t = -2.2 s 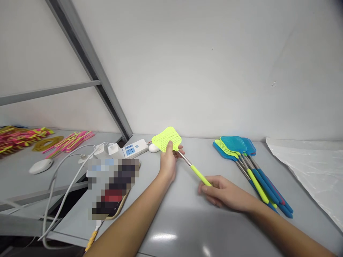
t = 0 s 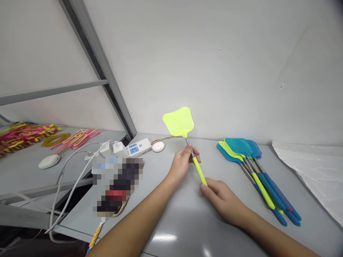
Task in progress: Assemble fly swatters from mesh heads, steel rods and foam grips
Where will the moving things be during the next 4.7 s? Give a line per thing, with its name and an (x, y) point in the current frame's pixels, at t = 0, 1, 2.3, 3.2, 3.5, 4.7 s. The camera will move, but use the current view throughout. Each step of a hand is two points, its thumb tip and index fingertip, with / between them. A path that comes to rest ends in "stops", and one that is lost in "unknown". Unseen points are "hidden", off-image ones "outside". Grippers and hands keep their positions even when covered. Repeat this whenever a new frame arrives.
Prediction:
lime-green telescopic fly swatter: (192, 154) (208, 175) (214, 183) (202, 175) (210, 173) (192, 163)
left hand: (191, 145)/(199, 155) (209, 161)/(211, 171) (212, 163)/(221, 174) (190, 147)/(195, 153) (209, 160)/(216, 173) (185, 142)/(192, 151)
right hand: (201, 186)/(207, 197) (203, 181)/(213, 198) (208, 169)/(212, 188) (204, 181)/(212, 202) (209, 173)/(213, 193) (204, 181)/(214, 201)

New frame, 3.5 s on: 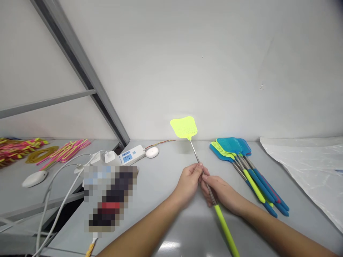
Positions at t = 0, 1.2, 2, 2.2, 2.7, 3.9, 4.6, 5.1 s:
lime-green telescopic fly swatter: (204, 175) (185, 166) (177, 156) (175, 152) (183, 149) (167, 132) (153, 115) (152, 106)
left hand: (202, 162)/(209, 174) (177, 147)/(184, 154) (174, 144)/(177, 155) (172, 136)/(175, 148) (178, 133)/(187, 144) (178, 142)/(191, 151) (166, 124)/(173, 141) (187, 146)/(197, 157)
right hand: (202, 174)/(207, 194) (197, 184)/(208, 202) (194, 181)/(203, 197) (195, 180)/(204, 195) (202, 181)/(212, 198) (201, 183)/(210, 199) (199, 187)/(209, 202) (203, 181)/(212, 194)

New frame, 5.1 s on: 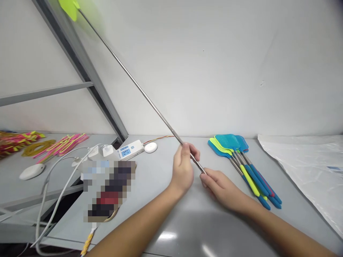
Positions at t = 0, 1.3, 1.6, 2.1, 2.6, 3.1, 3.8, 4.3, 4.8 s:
lime-green telescopic fly swatter: (150, 101) (153, 108) (148, 111) (148, 111) (143, 106) (134, 137) (156, 141) (174, 158) (208, 162)
left hand: (185, 141)/(194, 152) (194, 156)/(203, 165) (181, 152)/(190, 161) (180, 146)/(185, 156) (186, 145)/(191, 149) (197, 151)/(203, 155) (195, 145)/(202, 148) (206, 155)/(213, 158) (206, 158)/(214, 173)
right hand: (199, 175)/(208, 188) (201, 175)/(209, 184) (195, 183)/(204, 193) (196, 178)/(205, 190) (204, 172)/(216, 183) (224, 156)/(235, 166) (230, 148)/(242, 160) (227, 148)/(238, 161) (220, 155)/(230, 165)

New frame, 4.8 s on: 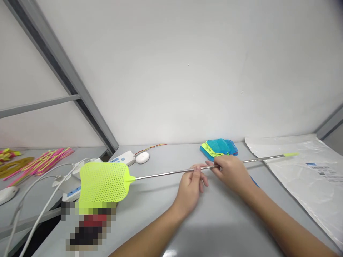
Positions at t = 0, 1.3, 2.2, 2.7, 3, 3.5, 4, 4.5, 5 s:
lime-green telescopic fly swatter: (201, 168) (217, 162) (225, 174) (214, 163) (215, 163) (211, 169) (207, 166) (206, 172) (219, 183)
left hand: (198, 165)/(207, 179) (158, 152)/(168, 155) (170, 165)/(186, 168) (146, 153)/(161, 154) (146, 154)/(161, 157) (158, 155)/(173, 160) (150, 159)/(165, 163) (170, 159)/(185, 165) (219, 187)/(228, 219)
right hand: (212, 160)/(223, 170) (211, 162)/(224, 169) (205, 174)/(221, 179) (213, 167)/(223, 170) (214, 167)/(228, 170) (207, 173)/(215, 175) (213, 170)/(224, 172) (207, 175)/(214, 179) (220, 187)/(203, 172)

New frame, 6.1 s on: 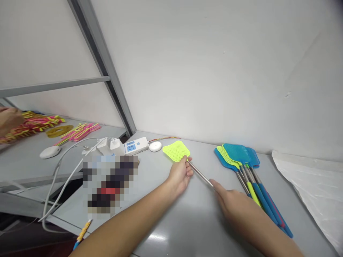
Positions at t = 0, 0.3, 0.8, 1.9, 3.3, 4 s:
lime-green telescopic fly swatter: (213, 187) (212, 185) (211, 182) (208, 168) (229, 174) (198, 188)
bundle of blue and green fly swatters: (250, 178) (250, 178) (250, 178) (250, 178) (245, 178) (202, 185)
left hand: (185, 155)/(189, 158) (177, 149)/(180, 152) (200, 160)/(203, 168) (202, 156)/(207, 165) (217, 186)/(220, 183) (214, 193)/(208, 168)
right hand: (222, 195)/(212, 182) (218, 194)/(215, 192) (212, 184)/(210, 183) (219, 185)/(221, 189) (231, 175)/(244, 173) (209, 198)/(197, 182)

